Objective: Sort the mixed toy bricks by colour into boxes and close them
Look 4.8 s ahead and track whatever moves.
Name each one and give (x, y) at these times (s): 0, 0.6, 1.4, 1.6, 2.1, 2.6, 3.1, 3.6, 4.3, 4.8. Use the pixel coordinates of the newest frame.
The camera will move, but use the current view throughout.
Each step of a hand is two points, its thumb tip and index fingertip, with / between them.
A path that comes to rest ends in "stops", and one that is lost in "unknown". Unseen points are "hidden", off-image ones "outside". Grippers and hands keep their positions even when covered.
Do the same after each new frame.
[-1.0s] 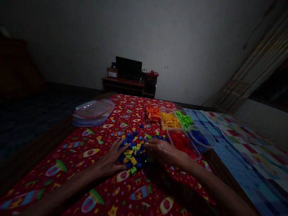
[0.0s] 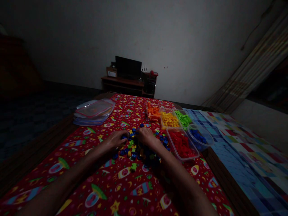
handful of blue bricks: hidden hidden (137, 130) (133, 130) (170, 117) hidden hidden hidden hidden hidden
handful of blue bricks: hidden hidden hidden hidden hidden hidden hidden hidden (151, 127) (182, 121)
left hand: (128, 139)/(129, 139) (127, 136)/(128, 133) (132, 134)/(130, 131) (134, 133)/(133, 128) (136, 135)/(137, 130) (139, 134)/(138, 131) (139, 135)/(140, 131) (136, 132)/(137, 127) (146, 127)/(145, 130) (142, 123)/(141, 121)
right hand: (136, 136)/(137, 134) (139, 131)/(138, 124) (139, 126)/(139, 128) (136, 129)/(136, 128) (167, 118)/(166, 117) (189, 121)/(187, 120) (141, 139)/(137, 134) (152, 133)/(150, 131) (150, 131)/(149, 125) (180, 123)/(178, 120)

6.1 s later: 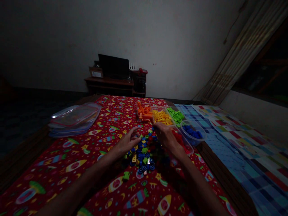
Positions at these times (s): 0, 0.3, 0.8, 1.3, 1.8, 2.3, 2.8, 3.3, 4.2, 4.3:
pile of mixed toy bricks: (141, 154) (137, 149) (136, 145) (139, 143) (138, 143) (139, 141) (137, 146) (134, 150) stops
small blue brick: (154, 128) (186, 119) hidden hidden hidden hidden hidden hidden hidden hidden
left hand: (142, 138)/(141, 129) (155, 184)/(163, 171) (154, 164)/(157, 163) (126, 164)/(133, 151) (132, 154)/(131, 136) (126, 139)/(128, 130) (131, 143)/(132, 140) (133, 146)/(136, 145) (135, 148)/(133, 148) (135, 148)/(133, 148)
right hand: (157, 131)/(151, 129) (188, 121)/(184, 119) (177, 130)/(171, 126) (156, 170)/(154, 154) (143, 148)/(143, 135) (130, 147)/(131, 135) unknown

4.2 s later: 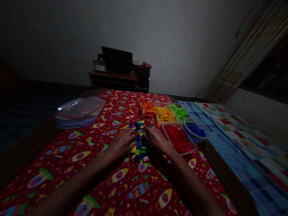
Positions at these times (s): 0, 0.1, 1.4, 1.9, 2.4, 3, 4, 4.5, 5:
handful of blue bricks: hidden hidden hidden hidden hidden (135, 127) (140, 127) (198, 122) hidden
left hand: (137, 142)/(135, 142) (137, 142)/(135, 142) (132, 126)/(134, 124) (131, 128)/(132, 129) (130, 128)/(133, 127) (130, 132)/(130, 130) (139, 124)/(138, 127) (139, 128)/(140, 126) (118, 146)/(122, 139)
right hand: (145, 134)/(145, 135) (144, 138)/(144, 137) (147, 125)/(147, 127) (141, 129)/(140, 129) (137, 125)/(137, 127) (140, 130)/(137, 131) (140, 129)/(141, 130) (198, 125)/(198, 124) unknown

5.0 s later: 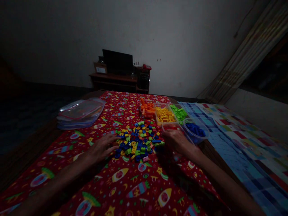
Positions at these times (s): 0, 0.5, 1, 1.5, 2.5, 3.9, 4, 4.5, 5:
handful of blue bricks: hidden hidden hidden (147, 151) (191, 121) hidden hidden hidden hidden
left hand: (119, 146)/(122, 139) (123, 149)/(127, 144) (126, 148)/(130, 148) (129, 146)/(127, 148) (130, 140)/(132, 138) (130, 133)/(131, 132) (130, 134)/(133, 131) (131, 135)/(134, 131) (132, 131)/(132, 133)

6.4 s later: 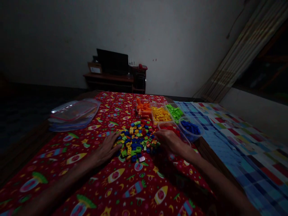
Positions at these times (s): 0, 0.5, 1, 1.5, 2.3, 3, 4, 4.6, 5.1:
pile of mixed toy bricks: (137, 141) (137, 141) (135, 138) (133, 140) (134, 139) (134, 139) (133, 134) (136, 136) (129, 141)
handful of green bricks: hidden hidden hidden hidden hidden (136, 137) (177, 105) hidden hidden
left hand: (120, 144)/(120, 134) (125, 143)/(126, 138) (125, 158)/(131, 149) (123, 148)/(126, 141) (142, 144)/(143, 145) (138, 136)/(138, 130) (142, 171)/(152, 158) (138, 148)/(146, 141) (138, 123)/(140, 121)

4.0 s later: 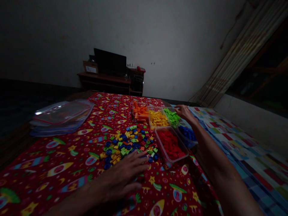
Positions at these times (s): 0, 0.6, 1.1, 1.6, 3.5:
pile of mixed toy bricks: (129, 145) (132, 145) (124, 150) stops
left hand: (138, 184)/(148, 168) (133, 156)/(142, 148) (134, 128)/(136, 125) (131, 125)/(132, 124) (108, 144)/(110, 144)
right hand: (175, 109)/(173, 109) (155, 140)/(150, 137) (142, 128)/(139, 129) (137, 123)/(133, 124) unknown

